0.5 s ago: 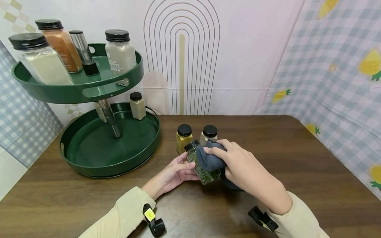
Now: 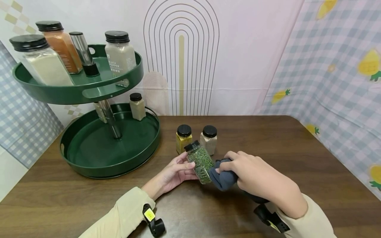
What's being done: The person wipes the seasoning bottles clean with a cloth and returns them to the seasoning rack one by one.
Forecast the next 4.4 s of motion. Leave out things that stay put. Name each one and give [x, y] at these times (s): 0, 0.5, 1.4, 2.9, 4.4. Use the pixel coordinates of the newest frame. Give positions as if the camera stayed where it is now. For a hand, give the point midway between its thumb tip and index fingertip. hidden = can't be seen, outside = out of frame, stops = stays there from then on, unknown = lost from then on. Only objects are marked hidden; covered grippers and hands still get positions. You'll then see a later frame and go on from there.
blue-gray cloth: [227, 177] [232, 158] [227, 175] [231, 171] [239, 178]
right hand: [231, 174] [232, 151] [228, 167] [234, 168] [239, 171]

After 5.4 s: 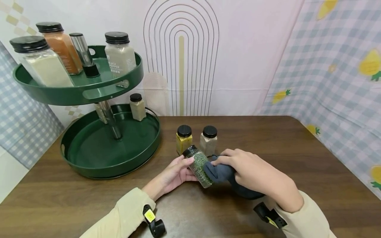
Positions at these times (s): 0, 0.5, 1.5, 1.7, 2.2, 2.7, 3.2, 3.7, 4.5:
green herb jar with black lid: [199, 166] [200, 166] [198, 164] [199, 161] [198, 170] [194, 164] [193, 156] [191, 157] [194, 172]
blue-gray cloth: [228, 176] [236, 170] [228, 182] [242, 180] [214, 165] [220, 170] [239, 175] [218, 162] [226, 170]
left hand: [198, 156] [198, 156] [196, 153] [197, 152] [197, 158] [193, 153] [189, 149] [189, 149] [202, 166]
right hand: [227, 166] [236, 164] [230, 178] [241, 175] [214, 155] [219, 162] [236, 166] [217, 153] [223, 160]

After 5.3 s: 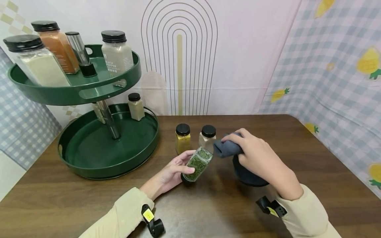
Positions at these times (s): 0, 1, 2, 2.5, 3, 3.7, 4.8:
blue-gray cloth: [237, 159] [222, 160] [217, 159] [230, 165] [224, 158] [227, 159] [217, 161]
right hand: [232, 145] [224, 153] [219, 152] [230, 160] [226, 153] [228, 154] [220, 156]

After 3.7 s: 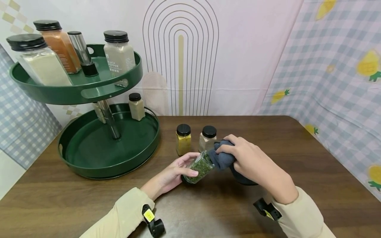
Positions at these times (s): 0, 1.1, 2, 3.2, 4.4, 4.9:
blue-gray cloth: [227, 159] [217, 162] [226, 151] [236, 165] [236, 161] [227, 168]
right hand: [228, 154] [220, 156] [228, 148] [236, 158] [236, 156] [225, 155]

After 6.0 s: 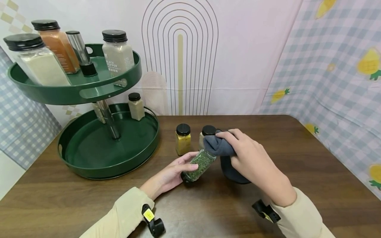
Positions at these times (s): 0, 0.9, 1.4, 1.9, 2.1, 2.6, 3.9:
blue-gray cloth: [226, 153] [232, 166] [237, 155] [224, 155] [216, 161] [227, 160] [226, 157]
left hand: [202, 160] [202, 162] [197, 150] [202, 163] [202, 164] [202, 171] [200, 159]
right hand: [226, 143] [231, 158] [234, 141] [223, 143] [217, 151] [226, 155] [226, 155]

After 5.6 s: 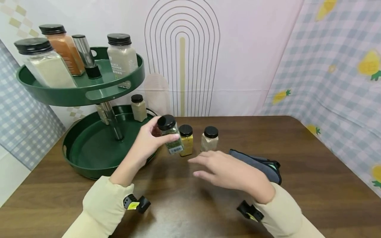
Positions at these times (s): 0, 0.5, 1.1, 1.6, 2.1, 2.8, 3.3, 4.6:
green herb jar with black lid: [171, 135] [145, 124] [136, 130] [135, 133] [136, 138] [135, 141] stops
left hand: [175, 127] [150, 115] [137, 120] [139, 126] [140, 133] [141, 136] [140, 137] [141, 130]
right hand: [193, 165] [152, 162] [147, 162] [139, 173] [133, 181] [151, 155] [153, 155] [159, 150]

